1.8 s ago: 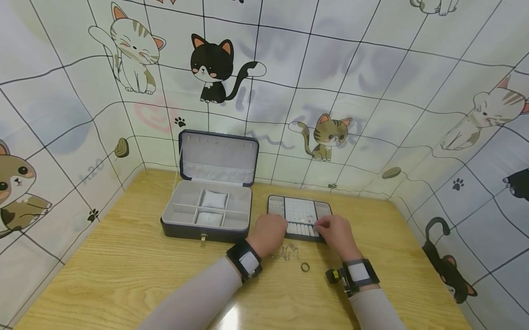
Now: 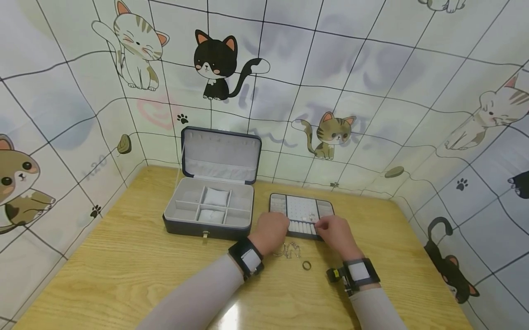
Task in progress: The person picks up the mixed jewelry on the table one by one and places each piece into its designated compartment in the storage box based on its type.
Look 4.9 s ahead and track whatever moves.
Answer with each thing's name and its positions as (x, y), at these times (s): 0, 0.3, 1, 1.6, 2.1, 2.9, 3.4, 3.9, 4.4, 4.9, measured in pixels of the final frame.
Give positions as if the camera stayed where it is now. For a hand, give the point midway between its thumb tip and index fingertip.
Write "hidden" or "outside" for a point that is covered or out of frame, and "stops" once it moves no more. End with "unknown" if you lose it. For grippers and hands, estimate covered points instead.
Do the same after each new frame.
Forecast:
right hand: (320, 230) (320, 230) (320, 231) (320, 231) (320, 227) (311, 241) (308, 259) (307, 263) stops

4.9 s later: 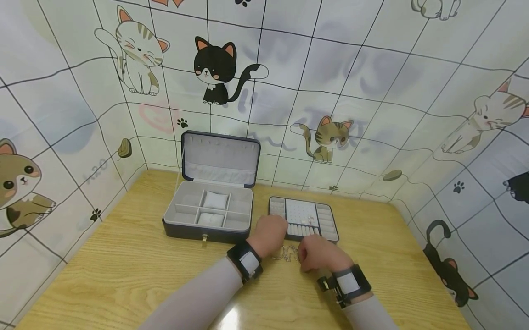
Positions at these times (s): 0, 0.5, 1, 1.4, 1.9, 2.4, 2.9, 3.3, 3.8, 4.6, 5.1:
right hand: (308, 269) (308, 269) (313, 268) (313, 266) (309, 254) (313, 238) (317, 231) (319, 229) (316, 232) stops

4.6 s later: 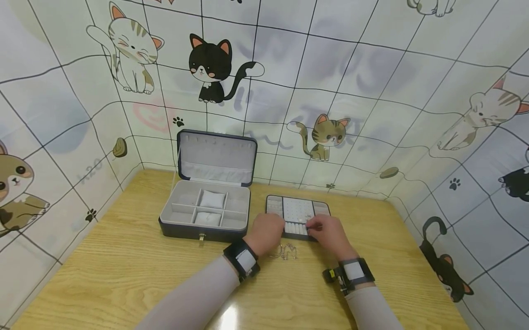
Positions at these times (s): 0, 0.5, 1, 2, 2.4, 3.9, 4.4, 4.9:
right hand: (311, 230) (311, 230) (311, 229) (311, 231) (311, 231) (291, 244) (287, 247) (291, 252)

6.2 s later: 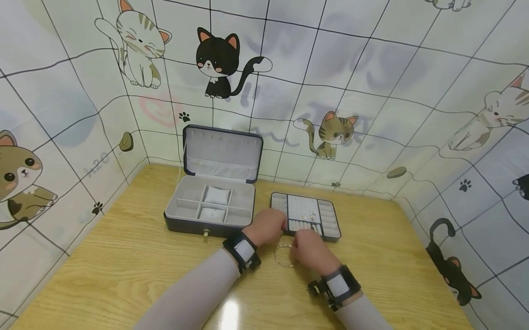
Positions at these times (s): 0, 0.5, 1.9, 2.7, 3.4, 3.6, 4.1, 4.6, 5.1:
silver bangle: (285, 256) (288, 253) (295, 238) (292, 228) (286, 224) (283, 219) (267, 209) (253, 200) (241, 195)
left hand: (283, 230) (283, 230) (286, 227) (293, 218) (286, 213) (281, 208) (266, 199) (252, 191) (238, 188)
right hand: (300, 253) (298, 246) (306, 232) (305, 224) (301, 221) (301, 220) (293, 228) (290, 233) (288, 237)

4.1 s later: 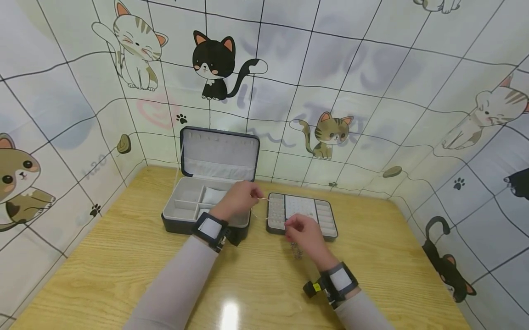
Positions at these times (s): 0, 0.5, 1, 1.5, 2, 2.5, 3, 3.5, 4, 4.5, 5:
silver bangle: (264, 209) (250, 200) (238, 196) (240, 197) (240, 200) (241, 201) (242, 202) hidden hidden hidden hidden
left hand: (263, 199) (249, 191) (236, 188) (237, 191) (237, 194) (241, 193) (245, 190) (254, 190) (260, 194) (260, 194) (264, 196)
right hand: (290, 228) (287, 233) (285, 237) (286, 236) (286, 237) (286, 237) (286, 236) (294, 234) (300, 245) (305, 248) (310, 248)

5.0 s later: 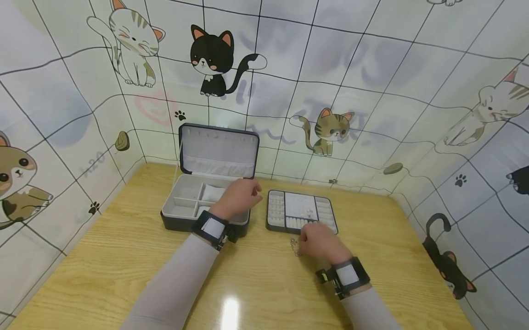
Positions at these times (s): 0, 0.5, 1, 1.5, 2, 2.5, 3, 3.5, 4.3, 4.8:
thin silver chain: (295, 246) (297, 246) (297, 235) (293, 230) (292, 230) (289, 225) (286, 224) (281, 224) (267, 204) (259, 197)
left hand: (264, 194) (278, 205) (292, 224) (300, 231) (300, 226) (295, 218) (296, 212) (291, 211) (273, 192) (267, 182)
right hand: (310, 246) (311, 235) (307, 226) (304, 223) (304, 222) (304, 220) (304, 219) (301, 218) (284, 222) (271, 214)

